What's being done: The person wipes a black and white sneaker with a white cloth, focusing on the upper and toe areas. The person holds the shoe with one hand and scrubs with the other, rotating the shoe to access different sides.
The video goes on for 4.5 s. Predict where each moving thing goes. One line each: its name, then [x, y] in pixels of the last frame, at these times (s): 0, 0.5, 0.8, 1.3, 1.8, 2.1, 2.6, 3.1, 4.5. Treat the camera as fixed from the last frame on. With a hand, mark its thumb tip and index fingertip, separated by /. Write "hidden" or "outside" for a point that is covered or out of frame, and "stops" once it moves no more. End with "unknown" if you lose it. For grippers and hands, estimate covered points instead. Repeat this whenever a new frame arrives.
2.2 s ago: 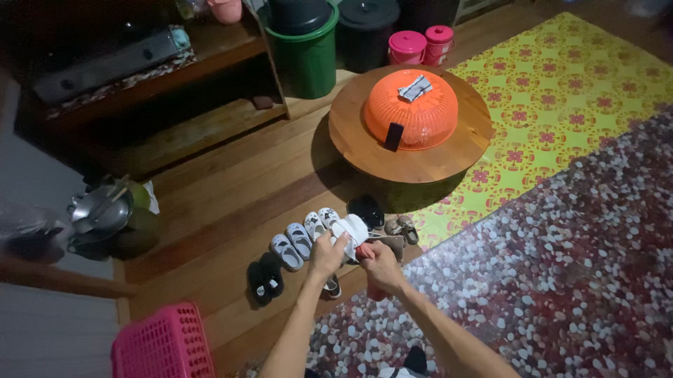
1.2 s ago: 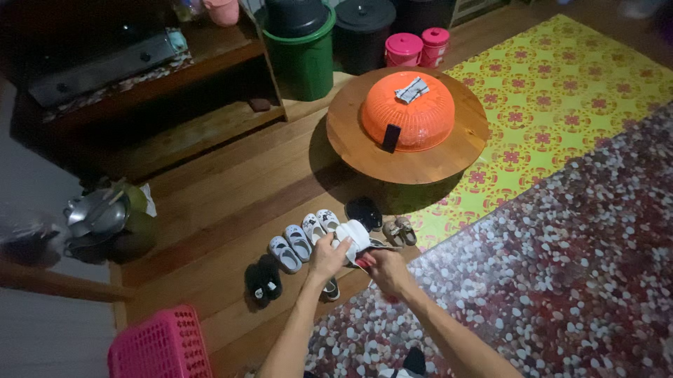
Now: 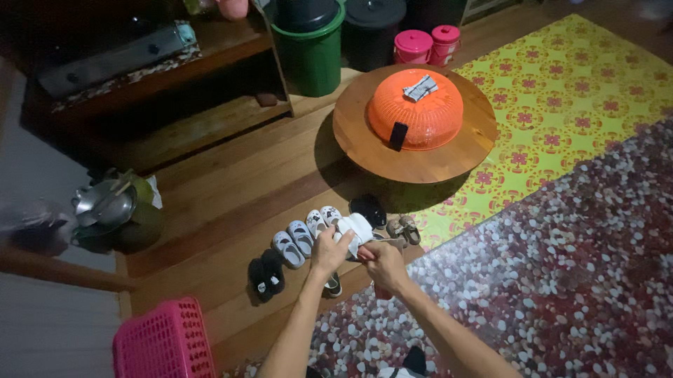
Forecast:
red cleaning cloth: [368, 257] [368, 260] [367, 255] [374, 252] [374, 254] [382, 251] [377, 250] [375, 257] [382, 253]
right hand: [365, 256]/[367, 260] [365, 260]/[367, 261] [366, 257]/[373, 261] [372, 250]/[377, 252] [368, 254]/[372, 252] [378, 247]/[383, 246] [370, 249]/[380, 251] [364, 254]/[365, 254] [373, 255]/[383, 260]

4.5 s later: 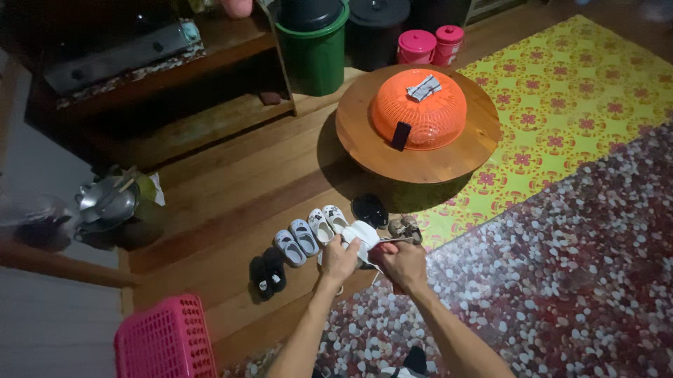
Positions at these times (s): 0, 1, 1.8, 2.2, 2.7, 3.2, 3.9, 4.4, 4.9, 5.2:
black and white high-top sneaker: [363, 243] [362, 242] [351, 235] [361, 234] [357, 236] [359, 231] [356, 234] [356, 237] [369, 232] [371, 231]
red cleaning cloth: [385, 252] [378, 254] [414, 249] [382, 253] [394, 247] [381, 255] [389, 251] [399, 254] [403, 251] [412, 252]
left hand: [358, 239]/[349, 237] [359, 238]/[350, 236] [334, 224]/[327, 228] [356, 232]/[349, 231] [347, 229]/[339, 226] [351, 224]/[345, 222] [351, 227]/[344, 224] [346, 222]/[336, 217] [362, 244]/[357, 231] [360, 249]/[358, 230]
right hand: [376, 254]/[385, 259] [369, 251]/[377, 250] [414, 252]/[414, 244] [375, 254]/[381, 251] [387, 252]/[392, 251] [377, 259]/[385, 262] [385, 257]/[379, 245] [399, 246]/[391, 236] [407, 242]/[399, 234] [420, 242]/[410, 236]

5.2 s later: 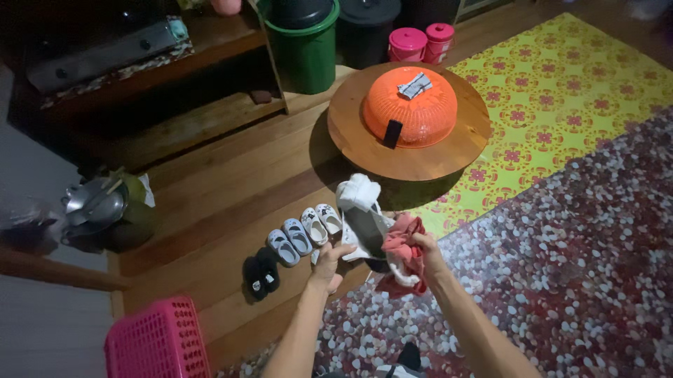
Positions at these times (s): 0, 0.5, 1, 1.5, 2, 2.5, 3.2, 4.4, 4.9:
black and white high-top sneaker: [364, 230] [353, 228] [350, 225] [353, 230] [355, 231] [358, 231] [346, 240] [350, 249] [347, 257]
red cleaning cloth: [405, 250] [409, 244] [378, 252] [375, 247] [371, 242] [371, 243] [381, 261] [394, 243] [372, 237]
left hand: [352, 248]/[350, 229] [348, 240]/[344, 239] [343, 238]/[338, 234] [348, 241]/[343, 238] [353, 241]/[345, 240] [353, 243]/[346, 242] [336, 240]/[334, 239] [333, 241]/[337, 231] [336, 243]/[343, 250]
right hand: [412, 240]/[402, 234] [410, 234]/[404, 228] [379, 258]/[367, 250] [381, 257]/[369, 248] [371, 252]/[366, 241] [364, 254]/[361, 247] [370, 262]/[371, 260] [396, 242]/[391, 230] [377, 246]/[368, 229]

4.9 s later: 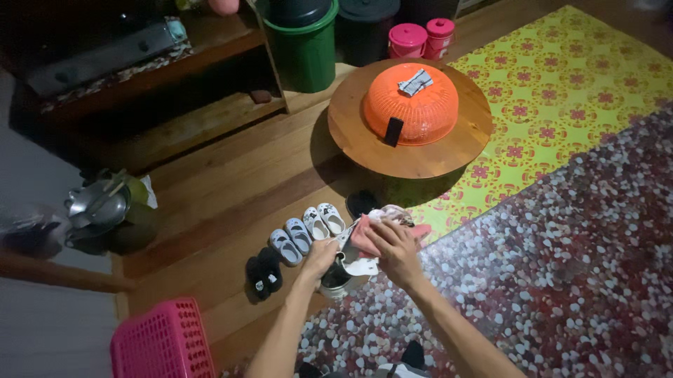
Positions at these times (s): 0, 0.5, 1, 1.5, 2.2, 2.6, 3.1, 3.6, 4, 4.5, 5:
red cleaning cloth: [372, 237] [375, 231] [394, 224] [403, 234] [386, 224] [395, 241] [404, 237] [372, 230] [383, 220] [384, 224] [376, 241]
left hand: [337, 243]/[344, 250] [337, 248]/[343, 254] [334, 247]/[338, 254] [333, 243]/[337, 245] [340, 239]/[344, 239] [333, 239]/[339, 233] [327, 240]/[328, 246] [339, 240]/[343, 241] [335, 243]/[340, 236] [334, 244]/[339, 240] [333, 243]/[337, 233]
right hand: [378, 246]/[369, 230] [382, 237]/[371, 222] [391, 236]/[390, 208] [402, 236]/[397, 211] [384, 237]/[380, 215] [400, 239]/[387, 215] [404, 235]/[396, 214] [382, 246]/[369, 221] [385, 231]/[377, 210] [388, 237]/[381, 219] [375, 249]/[365, 243]

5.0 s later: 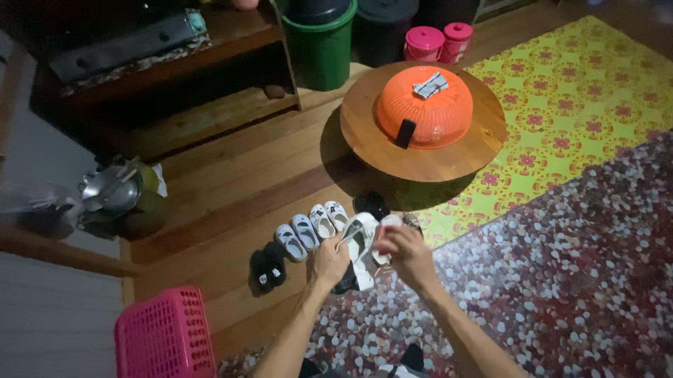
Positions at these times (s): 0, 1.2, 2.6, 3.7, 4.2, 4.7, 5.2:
red cleaning cloth: [386, 240] [401, 231] [381, 230] [386, 228] [403, 230] [389, 236] [392, 231]
left hand: [343, 240]/[347, 230] [334, 251]/[341, 256] [342, 245]/[346, 248] [341, 249]/[347, 248] [329, 250]/[337, 256] [338, 257]/[347, 263] [341, 250]/[348, 253]
right hand: [384, 248]/[375, 241] [402, 236]/[399, 218] [384, 240]/[380, 221] [388, 241]/[389, 214] [408, 230]/[405, 202] [392, 247]/[389, 225] [399, 245]/[386, 220]

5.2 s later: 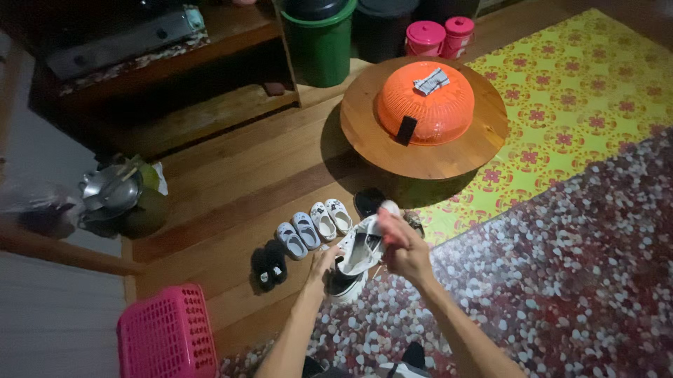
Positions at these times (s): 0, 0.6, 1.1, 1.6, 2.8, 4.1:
black and white high-top sneaker: [356, 255] [357, 242] [359, 247] [359, 254] [361, 255] [378, 242]
red cleaning cloth: [391, 230] [372, 242] [375, 235] [384, 242] [411, 250] [410, 259]
left hand: [341, 249]/[347, 251] [342, 238]/[345, 226] [351, 238]/[354, 228] [347, 235]/[351, 245] [347, 245]/[349, 245] [368, 242]/[362, 244]
right hand: [398, 244]/[385, 219] [367, 258]/[362, 239] [378, 254]/[371, 229] [371, 265]/[366, 241] [400, 240]/[400, 236] [404, 223]/[403, 232]

